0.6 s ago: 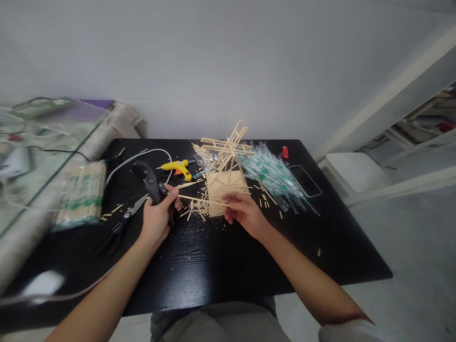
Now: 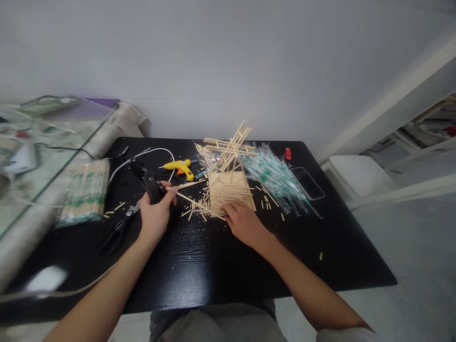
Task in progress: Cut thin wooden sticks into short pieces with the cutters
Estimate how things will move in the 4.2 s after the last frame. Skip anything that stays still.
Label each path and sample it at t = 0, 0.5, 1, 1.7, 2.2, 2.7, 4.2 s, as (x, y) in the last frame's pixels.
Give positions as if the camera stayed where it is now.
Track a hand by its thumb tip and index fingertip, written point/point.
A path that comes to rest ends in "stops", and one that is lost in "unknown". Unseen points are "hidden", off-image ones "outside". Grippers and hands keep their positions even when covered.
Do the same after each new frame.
black cutters: (148, 182) (153, 182) (160, 184) (214, 211) (210, 210) (208, 204) (205, 225)
left hand: (177, 186)/(171, 184) (180, 189)/(174, 187) (188, 194)/(180, 191) (212, 219)/(217, 204) (213, 217)/(215, 206) (218, 217)/(215, 203) (184, 234)/(191, 224)
right hand: (227, 215)/(221, 213) (229, 213)/(221, 213) (217, 224)/(211, 222) (213, 232)/(213, 232) (213, 230)/(213, 230) (214, 231)/(212, 221) (214, 231)/(213, 213)

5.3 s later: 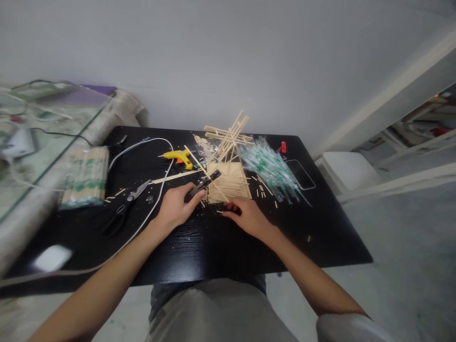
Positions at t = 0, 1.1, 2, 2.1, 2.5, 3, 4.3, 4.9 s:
black cutters: (202, 185) (210, 202) (194, 186) (190, 183) (185, 181) (192, 185) (210, 201) (208, 199)
thin wooden stick: (205, 172) (219, 204) (223, 208) (220, 218) (211, 225) (206, 217) hidden hidden
left hand: (203, 191)/(197, 197) (206, 205)/(195, 213) (194, 190)/(186, 203) (193, 190)/(191, 200) (202, 193)/(198, 198) (205, 198)/(200, 206) (210, 207)/(209, 204) (213, 209)/(210, 204)
right hand: (223, 213)/(224, 208) (218, 214)/(220, 188) (219, 215)/(215, 194) (215, 222)/(209, 203) (210, 239)/(201, 224) (211, 221)/(213, 213) (209, 212)/(208, 211) (208, 215)/(208, 209)

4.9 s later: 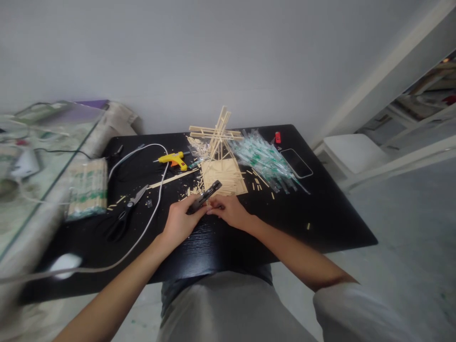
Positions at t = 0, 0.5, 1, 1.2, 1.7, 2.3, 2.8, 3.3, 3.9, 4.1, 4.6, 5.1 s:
black cutters: (204, 198) (187, 203) (197, 208) (198, 209) (193, 201) (199, 192) (206, 197) (205, 199) (204, 204) (202, 201) (178, 176) (182, 175)
left hand: (209, 207)/(206, 202) (179, 212)/(179, 201) (184, 216)/(186, 204) (181, 217)/(184, 209) (179, 210)/(182, 200) (198, 196)/(189, 201) (201, 203)/(198, 201) (198, 203)/(190, 206) (202, 205)/(189, 214) (199, 202)/(185, 212) (172, 180)/(174, 201) (175, 180)/(182, 199)
right hand: (207, 213)/(206, 207) (207, 213)/(205, 197) (208, 212)/(204, 198) (208, 211)/(205, 199) (210, 209)/(209, 195) (220, 206)/(220, 206) (215, 203)/(214, 203) (210, 203)/(212, 206) (211, 214)/(209, 196) (213, 207)/(211, 190) (208, 206)/(195, 198) (221, 200)/(218, 191)

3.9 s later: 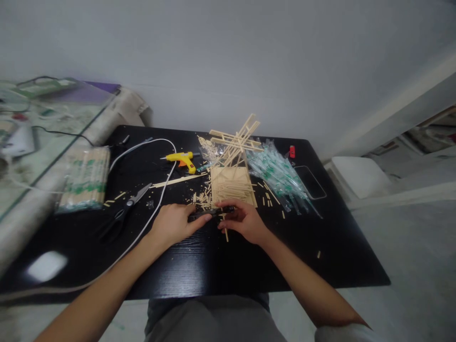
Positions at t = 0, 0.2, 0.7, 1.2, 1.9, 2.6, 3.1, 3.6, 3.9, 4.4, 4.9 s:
black cutters: (209, 213) (207, 209) (186, 179) (190, 179) (175, 171) (183, 186) (184, 192) (185, 194) (193, 203) (195, 211) (208, 222)
thin wooden stick: (177, 181) (177, 181) (177, 181) (177, 181) (177, 181) (191, 190) (189, 185) (175, 214) (183, 221) (180, 231) (188, 251)
thin wooden stick: hidden hidden hidden hidden hidden hidden hidden hidden (177, 222) (174, 232) (183, 252)
left hand: (208, 215)/(191, 221) (204, 210)/(187, 218) (180, 183)/(178, 206) (183, 184)/(186, 205) (172, 185)/(170, 182) (175, 196)/(171, 195) (173, 201)/(170, 202) (183, 210)/(179, 214) (188, 222)/(182, 223) (184, 230)/(180, 231) (197, 245)/(199, 244)
right hand: (219, 228)/(217, 206) (221, 220)/(220, 200) (213, 216)/(200, 206) (229, 212)/(226, 201) (226, 217)/(221, 216) (227, 221)/(221, 220) (224, 223)/(216, 220) (224, 222)/(216, 220) (224, 222)/(216, 220) (224, 221)/(217, 218) (214, 233)/(207, 233)

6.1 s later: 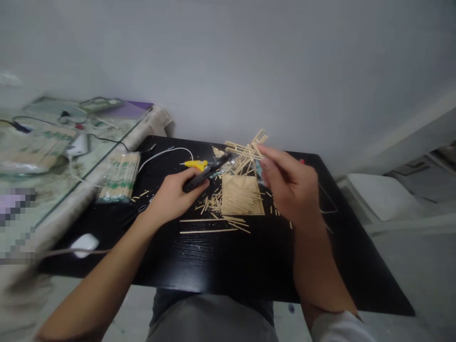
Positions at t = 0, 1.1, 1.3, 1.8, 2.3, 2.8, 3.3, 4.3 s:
black cutters: (205, 174) (237, 169) stops
thin wooden stick: (257, 154) (251, 160) hidden hidden hidden hidden hidden (246, 166)
left hand: (208, 184)/(205, 185) (222, 180)/(223, 174) (223, 181)/(222, 175) (224, 180)/(222, 177) (223, 181)/(220, 179) (216, 183)/(215, 181) (218, 180)/(215, 178) (227, 178)/(220, 180)
right hand: (265, 163)/(253, 148) (255, 167)/(250, 170) (254, 168)/(250, 169) (254, 168)/(249, 169) (253, 168)/(249, 172) (249, 169)/(247, 175) (248, 168)/(246, 172) (250, 167)/(244, 178)

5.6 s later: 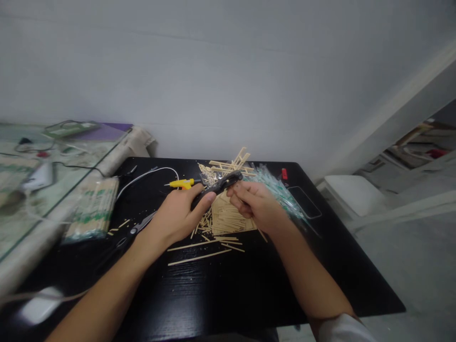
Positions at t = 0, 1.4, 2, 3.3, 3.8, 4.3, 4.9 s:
black cutters: (218, 187) (198, 172) (116, 138) (155, 147) stops
thin wooden stick: (249, 215) (221, 237) (200, 171) (193, 209) stops
short wooden stick: hidden (242, 191) hidden hidden hidden (214, 211) (203, 234)
left hand: (214, 194)/(207, 204) (207, 196)/(197, 211) (175, 169)/(173, 171) (190, 176)/(187, 180) (191, 178)/(187, 180) (187, 174)/(184, 176) (188, 173)/(182, 172)
right hand: (233, 183)/(230, 197) (248, 176)/(248, 172) (246, 174)/(253, 180) (221, 222)/(214, 224) (220, 228)/(213, 225) (209, 219)/(205, 216) (201, 243)/(198, 226)

